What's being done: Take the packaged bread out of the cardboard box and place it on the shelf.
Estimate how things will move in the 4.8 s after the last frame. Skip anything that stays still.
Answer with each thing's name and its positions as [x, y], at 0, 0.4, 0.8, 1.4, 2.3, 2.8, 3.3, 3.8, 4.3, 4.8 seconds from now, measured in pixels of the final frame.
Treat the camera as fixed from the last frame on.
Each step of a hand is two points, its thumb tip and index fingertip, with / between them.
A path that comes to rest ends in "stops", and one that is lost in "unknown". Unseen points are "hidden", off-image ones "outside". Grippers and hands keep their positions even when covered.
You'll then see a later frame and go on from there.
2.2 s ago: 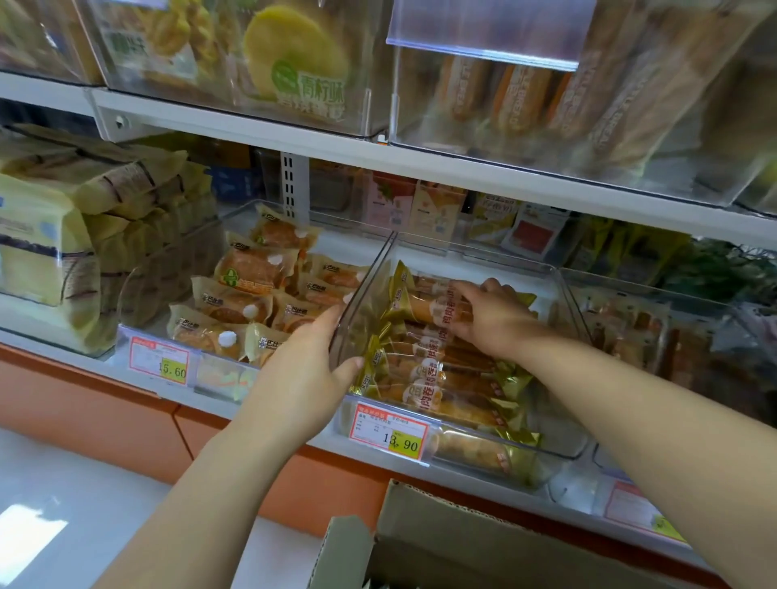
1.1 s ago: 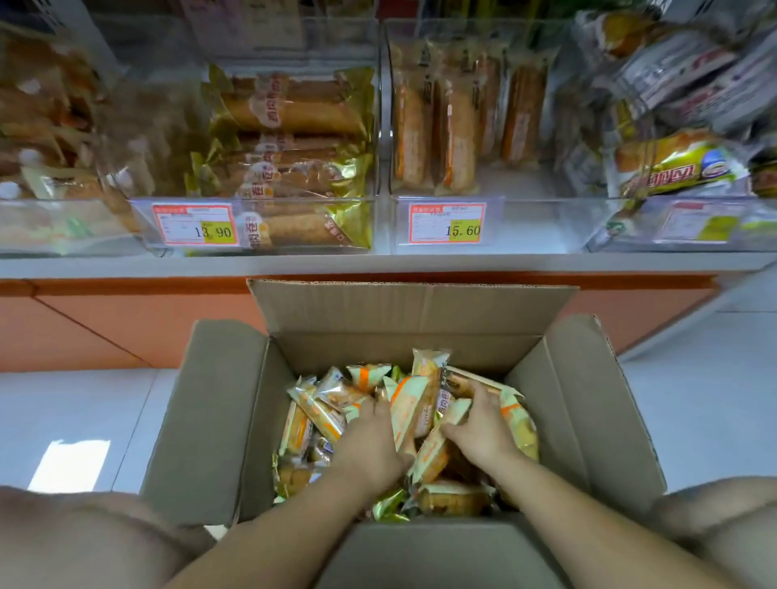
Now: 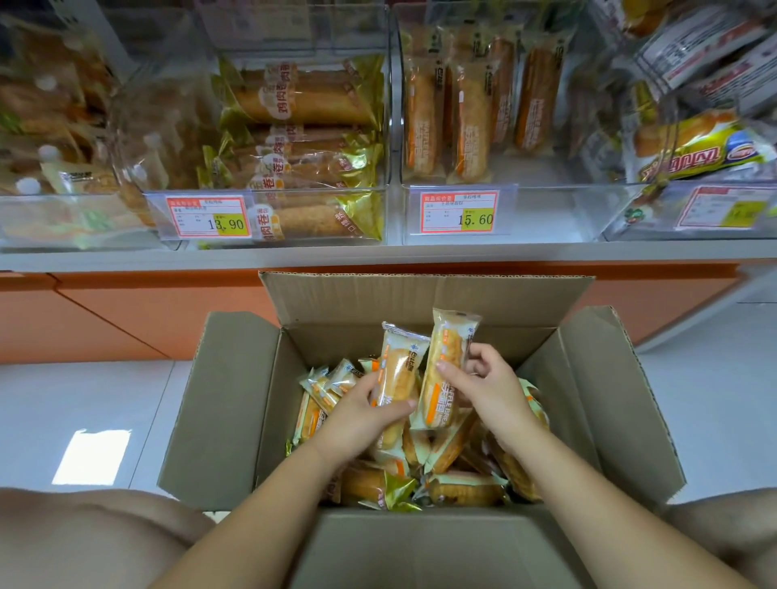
clear-wrapped bread with orange stripe: [444, 369] [435, 382] [448, 366] [572, 145] [509, 122] stops
clear-wrapped bread with orange stripe: [397, 383] [394, 385] [399, 358] [410, 207] [368, 139] [405, 101] [587, 76] [552, 114] [559, 116] [551, 111]
left hand: [416, 402]/[404, 376] [430, 419]/[409, 382] [429, 401]/[407, 361] [435, 223]/[422, 180] [397, 131]/[366, 92] [442, 115]/[410, 62] [422, 138]/[388, 38] [416, 150]/[383, 65] [418, 146]/[383, 58] [418, 148]/[385, 65]
right hand: [437, 366]/[451, 350] [422, 375]/[438, 359] [432, 371]/[451, 341] [547, 150]/[582, 116] [489, 112]/[511, 89] [448, 41]/[445, 37] [557, 52]/[609, 18] [536, 98]/[571, 41] [540, 138]/[581, 77] [523, 141]/[542, 101]

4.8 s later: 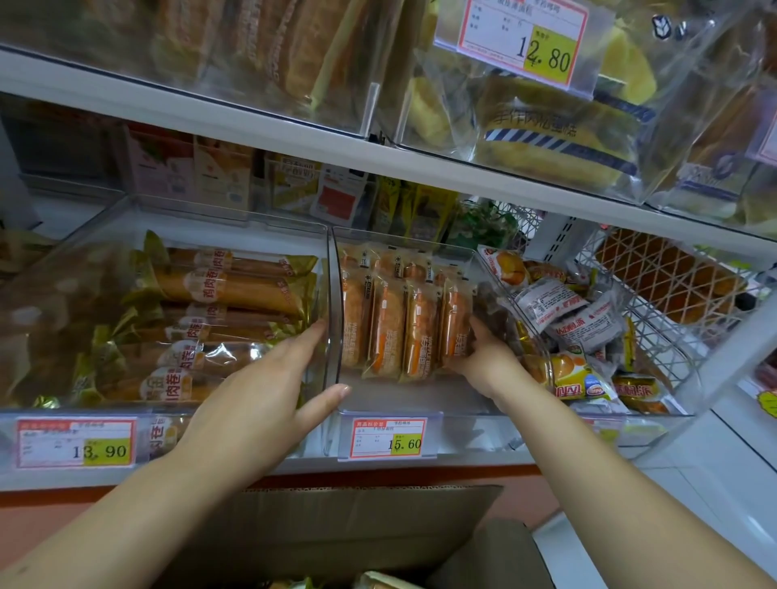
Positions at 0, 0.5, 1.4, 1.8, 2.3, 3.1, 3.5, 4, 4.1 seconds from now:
clear-wrapped bread with orange stripe: hidden hidden outside outside outside outside [473, 321] [356, 336] [355, 337]
clear-wrapped bread with orange stripe: hidden hidden outside outside outside outside [281, 415] [281, 395] [282, 400]
left hand: [354, 381]/[327, 299] [353, 420]/[344, 353] outside outside outside outside/[346, 562] [326, 413]/[296, 355] [321, 386]/[293, 346] [323, 389]/[296, 346]
right hand: [438, 352]/[450, 318] [439, 371]/[441, 338] outside outside outside outside/[374, 585] [441, 339]/[451, 294] [342, 345]/[364, 316] [343, 345]/[364, 318]

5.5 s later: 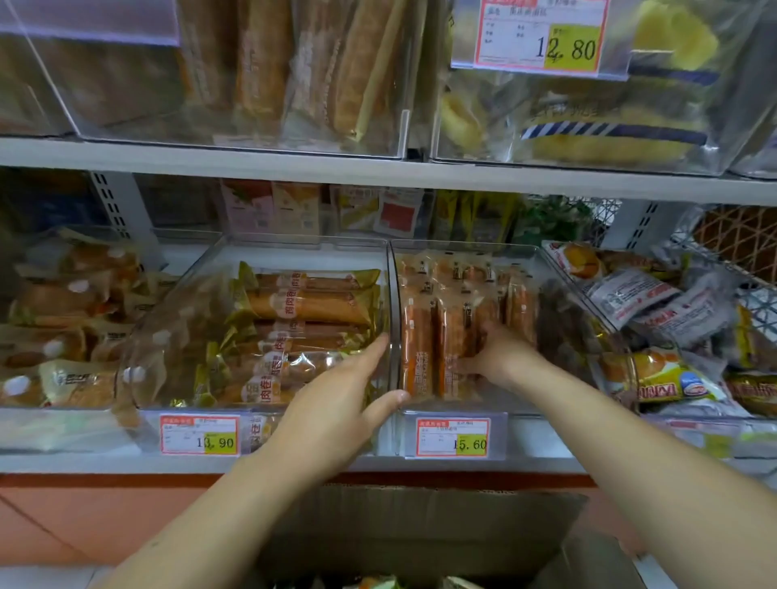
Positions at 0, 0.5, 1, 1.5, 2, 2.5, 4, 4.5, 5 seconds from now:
clear-wrapped bread with orange stripe: [454, 344] [457, 347] [469, 363] stops
left hand: [410, 386]/[389, 313] [397, 389]/[384, 321] outside/[400, 577] outside outside outside outside outside outside
right hand: [446, 365]/[454, 332] [452, 375]/[461, 344] outside/[443, 582] outside outside outside outside outside outside

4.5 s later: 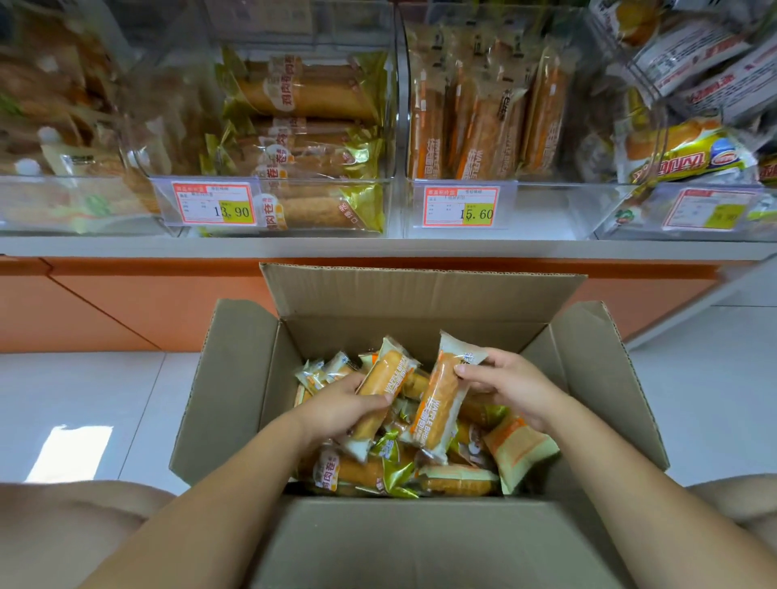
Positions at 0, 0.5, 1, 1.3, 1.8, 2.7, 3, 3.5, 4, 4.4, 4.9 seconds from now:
clear-wrapped bread with orange stripe: [442, 396] [422, 394] [441, 387] [491, 315] [552, 121] [518, 125] [513, 132] [508, 139] stops
clear-wrapped bread with orange stripe: [379, 395] [390, 376] [395, 359] [411, 317] [430, 207] [442, 229] [492, 162] [560, 125] [559, 142] [554, 147] [559, 128]
left hand: [396, 393]/[386, 389] [411, 384]/[398, 366] [405, 400]/[403, 349] [397, 347]/[404, 298] [409, 217]/[422, 154] [417, 204]/[419, 125] [483, 107]/[463, 39] [473, 135]/[500, 44] [466, 108]/[455, 63] [449, 80]/[458, 53] [447, 59]/[448, 24]
right hand: [455, 369]/[453, 360] [431, 358]/[412, 359] [430, 385]/[441, 359] [481, 304]/[506, 273] [539, 121]/[556, 105] [503, 104]/[514, 77] [471, 155]/[490, 85] [540, 117]/[600, 71] [546, 134]/[580, 23] [541, 155]/[570, 88] [549, 124]/[575, 81]

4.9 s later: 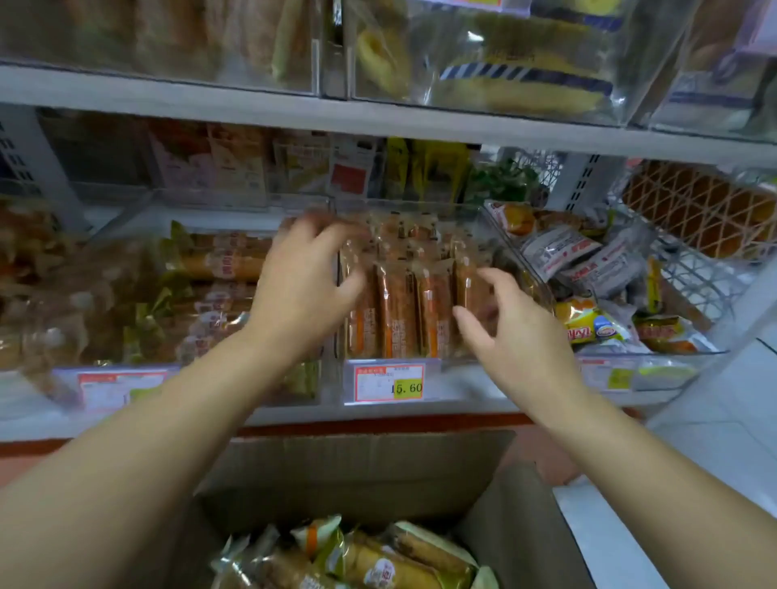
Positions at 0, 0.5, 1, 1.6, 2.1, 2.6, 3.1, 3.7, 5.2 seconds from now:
chicken roll in green-gold wrapper: [388, 567] [388, 567] [388, 567] [385, 575] [385, 571] [400, 571] outside [153, 227] [240, 268]
chicken roll in green-gold wrapper: outside outside outside outside outside outside outside outside [39, 443]
left hand: [363, 269]/[364, 242] outside/[310, 547] outside outside outside outside [241, 575]/[240, 559] [33, 493]/[50, 452] [48, 480]/[87, 433]
right hand: [456, 319]/[473, 282] [442, 538]/[438, 519] [425, 557]/[431, 529] outside/[391, 556] outside/[379, 549] [383, 572]/[386, 539] [369, 575]/[360, 554] [129, 237]/[150, 187] [134, 433]/[97, 376]

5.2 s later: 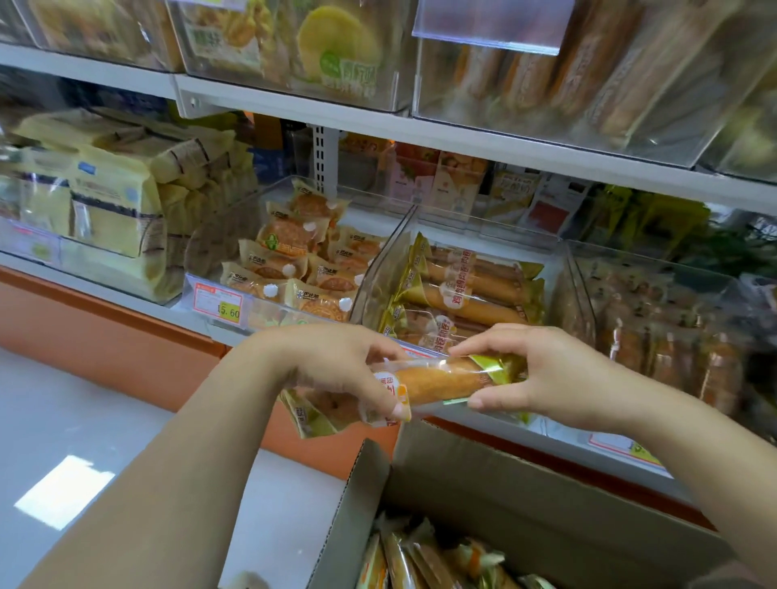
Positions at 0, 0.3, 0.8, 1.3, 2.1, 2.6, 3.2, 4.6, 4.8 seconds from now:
chicken roll in green-gold wrapper: [407, 386] [467, 361] [444, 337] [453, 308] [460, 315] stops
chicken roll in green-gold wrapper: hidden hidden hidden hidden hidden outside outside [520, 575] [502, 572]
left hand: [405, 414]/[409, 388] [379, 345]/[396, 332] [390, 288]/[406, 289] [377, 295]/[363, 260] [378, 300]/[362, 250] outside/[456, 559] outside outside outside
right hand: [467, 402]/[446, 351] [537, 385]/[527, 345] [456, 361]/[447, 284] [450, 318]/[444, 289] [461, 323]/[456, 266] outside outside/[514, 566] [505, 586]/[507, 558] [483, 545]/[486, 528]

